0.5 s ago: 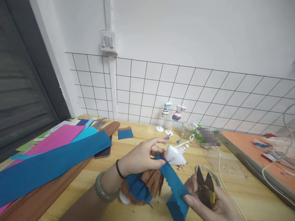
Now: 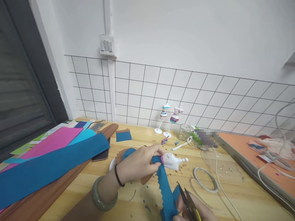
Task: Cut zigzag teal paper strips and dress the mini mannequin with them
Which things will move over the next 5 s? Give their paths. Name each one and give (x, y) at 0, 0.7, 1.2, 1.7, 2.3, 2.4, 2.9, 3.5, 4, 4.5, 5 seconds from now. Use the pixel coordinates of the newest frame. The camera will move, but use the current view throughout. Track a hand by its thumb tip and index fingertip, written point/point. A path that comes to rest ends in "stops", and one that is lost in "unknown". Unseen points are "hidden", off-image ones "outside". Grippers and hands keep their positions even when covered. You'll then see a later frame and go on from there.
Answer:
mini mannequin in teal and brown paper skirt: (144, 165) (141, 163) (149, 159) (161, 146) (158, 143) (158, 143) (156, 141) (156, 142) (155, 142) (155, 141) (157, 143)
long zigzag teal paper strip: (169, 201) (154, 214) (157, 209) (159, 208) (158, 207) (157, 207) (158, 207) (159, 208) stops
yellow and black thread snips: (200, 186) (196, 182) (200, 177) (208, 172) (200, 176) (200, 175) (198, 174) (200, 172) (197, 171) (189, 171) (180, 171)
left hand: (158, 163)/(166, 157) (158, 171)/(166, 172) (162, 164)/(172, 157) (177, 166)/(175, 170) (175, 163)/(168, 160) (175, 163)/(169, 159) (174, 161)/(171, 157) (171, 159)/(174, 155) (171, 160)/(173, 154) (169, 158)/(169, 154) (170, 160)/(174, 156)

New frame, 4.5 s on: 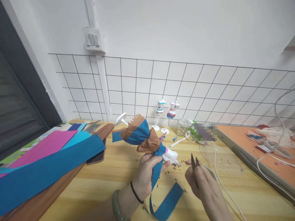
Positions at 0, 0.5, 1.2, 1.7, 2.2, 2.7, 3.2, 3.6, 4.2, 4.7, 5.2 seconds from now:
mini mannequin in teal and brown paper skirt: (149, 140) (152, 142) (154, 143) (154, 142) (150, 139) (148, 140) (151, 140) (154, 142) (136, 163) (139, 154) (149, 150)
long zigzag teal paper strip: (154, 213) (155, 213) (155, 215) (155, 212) (155, 211) (155, 209) (154, 210) (162, 208) (138, 211) stops
yellow and black thread snips: (186, 168) (176, 169) (177, 166) (176, 165) (175, 167) (189, 159) (196, 143) (174, 114) (137, 125) (137, 119) (141, 109)
left hand: (164, 157)/(165, 152) (165, 159)/(169, 154) (168, 161)/(172, 155) (167, 161)/(173, 155) (163, 158)/(167, 152) (161, 155)/(164, 151) (170, 162)/(171, 158) (173, 185)/(175, 177) (145, 149)/(146, 132) (148, 152)/(146, 124) (151, 149)/(148, 129)

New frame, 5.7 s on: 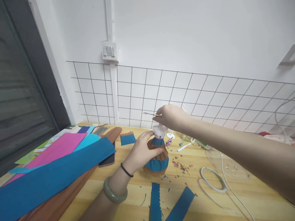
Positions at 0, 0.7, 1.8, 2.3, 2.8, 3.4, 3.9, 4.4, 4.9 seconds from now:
mini mannequin in teal and brown paper skirt: (157, 152) (147, 153) (135, 143) (128, 139) (127, 141) (116, 141) (115, 142) (119, 144) (141, 151)
long zigzag teal paper strip: (156, 212) (156, 212) (156, 212) (162, 209) (169, 206) (145, 137) (147, 137) stops
yellow and black thread snips: (155, 115) (163, 110) hidden (203, 160) stops
left hand: (162, 148)/(160, 132) (148, 132)/(148, 128) (126, 120)/(127, 117) (117, 117)/(119, 115) (118, 118)/(119, 115) (108, 116)/(110, 115) (107, 116)/(107, 114) (112, 119)/(112, 116) (138, 126)/(137, 120)
right hand: (155, 118)/(159, 120) (160, 112)/(168, 124) (185, 158)/(184, 154) unknown

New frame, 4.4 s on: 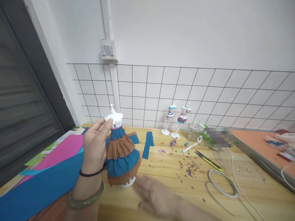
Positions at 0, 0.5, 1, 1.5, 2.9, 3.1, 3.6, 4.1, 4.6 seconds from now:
mini mannequin in teal and brown paper skirt: (120, 148) (143, 155) (157, 161) (157, 161) (161, 161) (174, 169) (182, 174) (187, 176) (184, 171)
left hand: (112, 122)/(113, 118) (140, 128)/(138, 121) (157, 138)/(154, 131) (156, 138)/(154, 131) (157, 139)/(153, 133) (152, 134)/(153, 135) (180, 166)/(181, 155) (190, 177)/(186, 154) (174, 158)/(175, 145)
right hand: (142, 206)/(135, 184) (172, 176)/(169, 164) (160, 167)/(159, 149) (164, 155)/(161, 139) (169, 143)/(159, 137) (186, 146)/(168, 142) (189, 148)/(170, 143) (191, 149)/(173, 145) (192, 146)/(173, 141)

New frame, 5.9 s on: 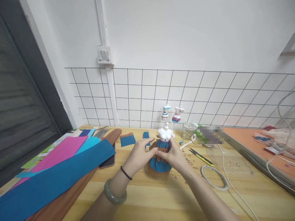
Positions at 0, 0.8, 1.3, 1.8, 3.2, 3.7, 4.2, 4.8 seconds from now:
left hand: (156, 148)/(156, 139) (159, 148)/(157, 137) (159, 149)/(162, 141) (159, 150)/(162, 141) (128, 198)/(114, 216) (129, 203)/(114, 220) (141, 167)/(142, 167) (148, 162)/(147, 158)
right hand: (156, 149)/(158, 135) (172, 145)/(168, 141) (169, 147)/(166, 141) (165, 143)/(161, 136) unknown

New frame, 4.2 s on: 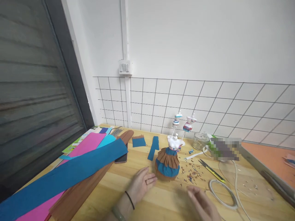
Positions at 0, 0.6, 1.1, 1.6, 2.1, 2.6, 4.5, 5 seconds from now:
mini mannequin in teal and brown paper skirt: (168, 158) (167, 158) (169, 159) (167, 159) (166, 159) (169, 159) (153, 163) (154, 163)
left hand: (149, 167)/(150, 168) (155, 164)/(155, 160) (154, 165)/(154, 165) (155, 168)/(155, 168) (149, 152)/(145, 150) (172, 147)/(164, 133) (155, 141)/(151, 135) (158, 150)/(156, 138)
right hand: (188, 192)/(186, 191) (175, 134)/(172, 136) (188, 140)/(184, 136) (189, 201)/(185, 198) (187, 206)/(186, 216) (189, 204)/outside (189, 207)/outside (189, 206)/outside

